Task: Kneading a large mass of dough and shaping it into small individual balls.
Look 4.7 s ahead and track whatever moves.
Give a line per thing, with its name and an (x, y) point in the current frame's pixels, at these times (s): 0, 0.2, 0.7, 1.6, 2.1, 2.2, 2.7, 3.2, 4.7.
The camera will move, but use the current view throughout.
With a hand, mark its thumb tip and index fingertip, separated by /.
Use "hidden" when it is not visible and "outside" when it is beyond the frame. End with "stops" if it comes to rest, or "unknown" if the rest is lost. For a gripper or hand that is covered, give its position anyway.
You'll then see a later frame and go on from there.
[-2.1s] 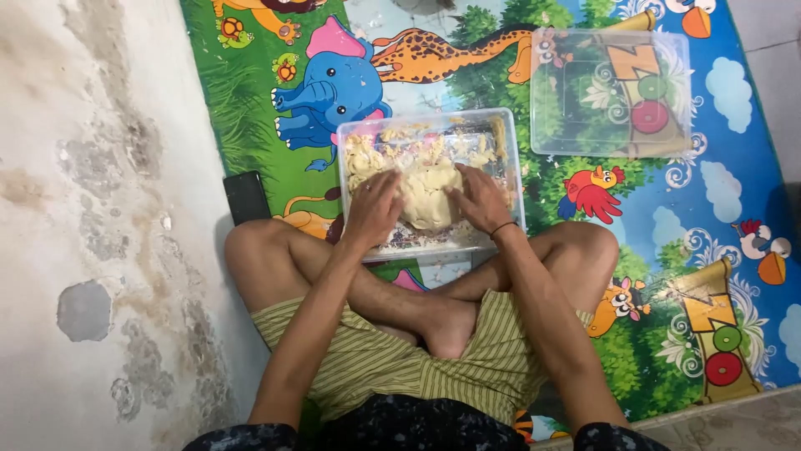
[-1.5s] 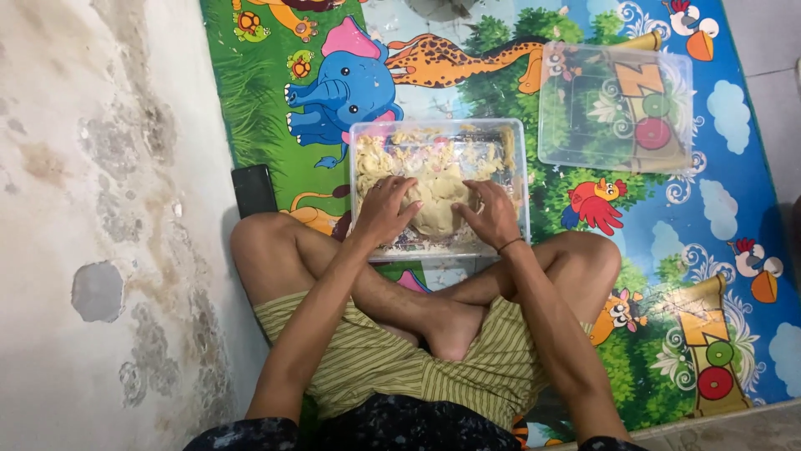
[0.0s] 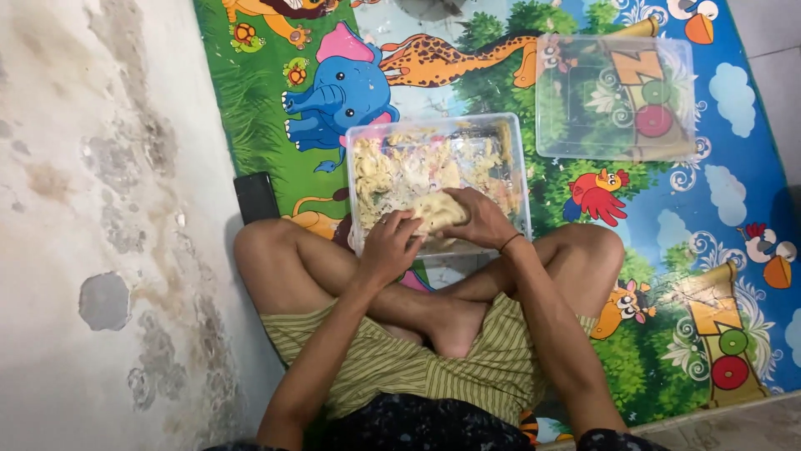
large mass of pale dough: (436, 213) (433, 225) (435, 229) (461, 152) (463, 159) stops
left hand: (424, 237)/(421, 222) (434, 244)/(419, 185) (433, 249)/(427, 217) (451, 186)/(460, 170) (340, 185)/(338, 172) (352, 182)/(352, 168) (400, 168)/(387, 144) (396, 171)/(383, 148) (373, 190)/(381, 175)
right hand: (439, 237)/(443, 189) (440, 248)/(448, 208) (437, 247)/(443, 213) (465, 192)/(467, 160) (511, 160)/(524, 141) (507, 162)/(520, 140) (503, 158)/(516, 145) (505, 160)/(514, 151) (507, 159)/(515, 154)

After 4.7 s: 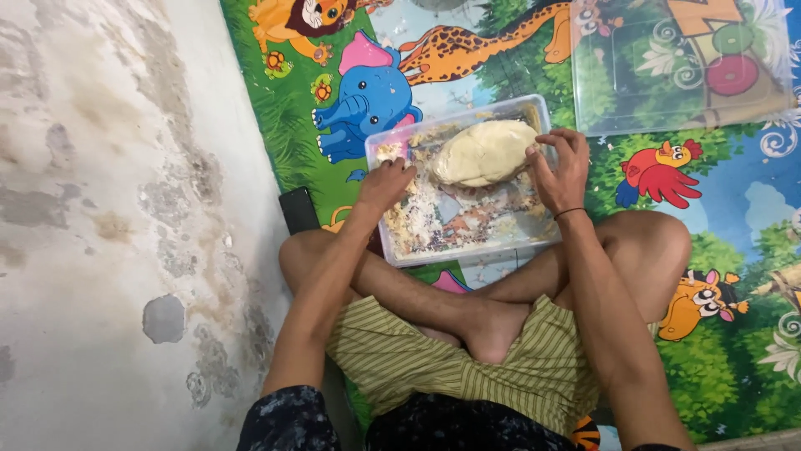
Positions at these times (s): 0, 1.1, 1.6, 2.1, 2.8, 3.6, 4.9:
clump of dough scraps: (393, 157) (397, 176) (458, 110) (474, 124) (491, 138) stops
left hand: (402, 191)/(408, 175) (387, 200)/(400, 183) (445, 130)/(455, 105) (492, 155)/(509, 144) (489, 142)/(494, 143) (398, 192)/(398, 192) (426, 175)/(433, 157)
right hand: (528, 148)/(537, 141) (536, 140)/(541, 129) (548, 135)/(557, 119) (548, 132)/(558, 120) (548, 131)/(557, 120) (549, 131)/(551, 124) (547, 133)/(548, 126)

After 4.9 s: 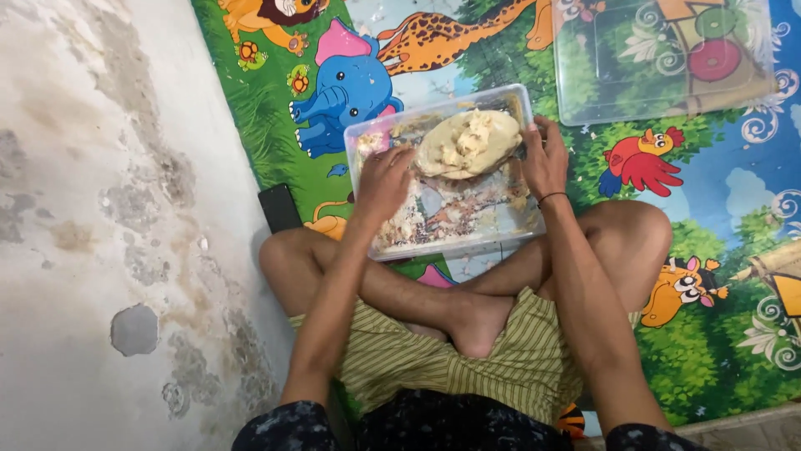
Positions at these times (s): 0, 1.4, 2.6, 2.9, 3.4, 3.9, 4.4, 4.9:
left hand: (412, 170)/(419, 152) (390, 206)/(383, 192) (387, 203)/(387, 200) (372, 187)/(376, 182) (437, 160)/(440, 152) (380, 178)/(387, 165) (378, 208)/(375, 202) (393, 220)/(374, 203)

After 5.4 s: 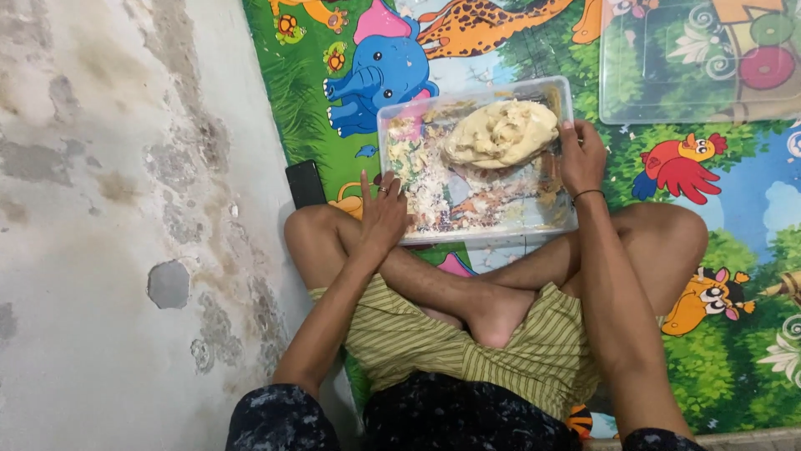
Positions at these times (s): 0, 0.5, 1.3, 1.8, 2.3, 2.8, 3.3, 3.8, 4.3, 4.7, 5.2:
left hand: (415, 218)/(401, 195) (411, 214)/(403, 201) (409, 228)/(406, 208) (406, 230)/(409, 222) (413, 234)/(410, 225) (422, 207)/(425, 210) (470, 128)/(455, 95) (478, 154)/(469, 132) (458, 138)/(461, 142) (453, 197)/(441, 185) (467, 194)/(462, 182)
right hand: (568, 122)/(564, 125) (566, 123)/(564, 124) (565, 125)/(564, 126) (566, 126)/(565, 126) (564, 125)/(563, 126) (567, 124)/(565, 125) (568, 124)/(564, 126) (568, 122)/(565, 127) (568, 124)/(562, 128) (553, 138)/(569, 116) (467, 178)/(470, 165)

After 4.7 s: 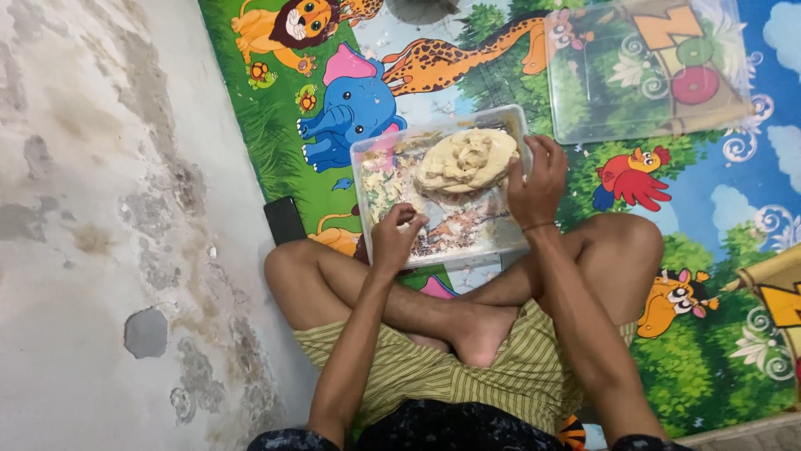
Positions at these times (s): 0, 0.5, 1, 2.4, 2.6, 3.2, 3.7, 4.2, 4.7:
left hand: (429, 220)/(417, 210) (441, 216)/(436, 205) (378, 181)/(370, 165) (384, 208)/(383, 200) (386, 210)/(384, 204) (388, 216)/(386, 211) (410, 217)/(415, 211) (455, 239)/(459, 222) (431, 223)/(431, 212)
right hand: (514, 159)/(526, 138) (441, 201)/(442, 189) (440, 230)/(440, 222) (435, 231)/(437, 225) (436, 231)/(437, 226) (434, 233)/(436, 227) (435, 214)/(435, 212) (447, 210)/(440, 197) (455, 204)/(452, 192)

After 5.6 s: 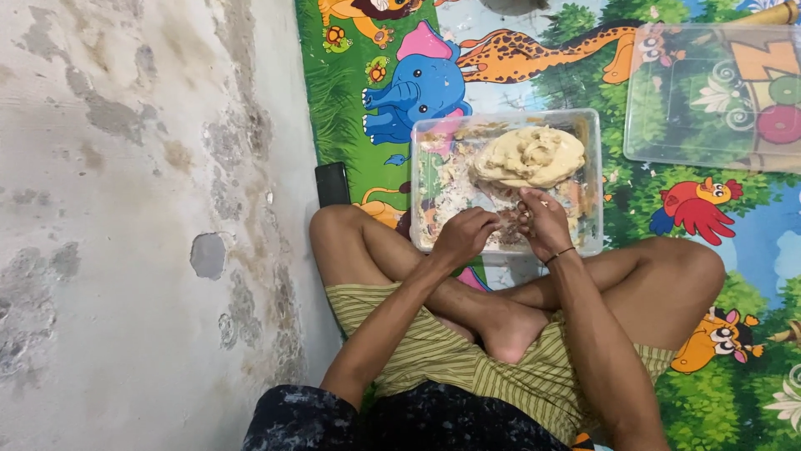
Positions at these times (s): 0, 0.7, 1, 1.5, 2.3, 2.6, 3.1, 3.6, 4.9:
small bits of dough: (526, 215) (526, 214) (529, 213) (529, 211) (531, 216) (531, 216) (536, 214) (520, 218) (505, 217)
left hand: (501, 223)/(499, 222) (487, 209)/(485, 218) (463, 187)/(463, 186) (354, 162)/(347, 155) (385, 221)/(372, 226) (380, 218)/(363, 226) (390, 227)/(375, 216) (485, 196)/(488, 191) (491, 197)/(496, 191)
right hand: (523, 190)/(522, 194) (522, 193)/(522, 193) (525, 195)/(524, 195) (525, 193)/(521, 194) (529, 194)/(526, 193) (528, 193)/(525, 192) (534, 189)/(530, 190) (517, 198)/(514, 200) (527, 183)/(502, 195)

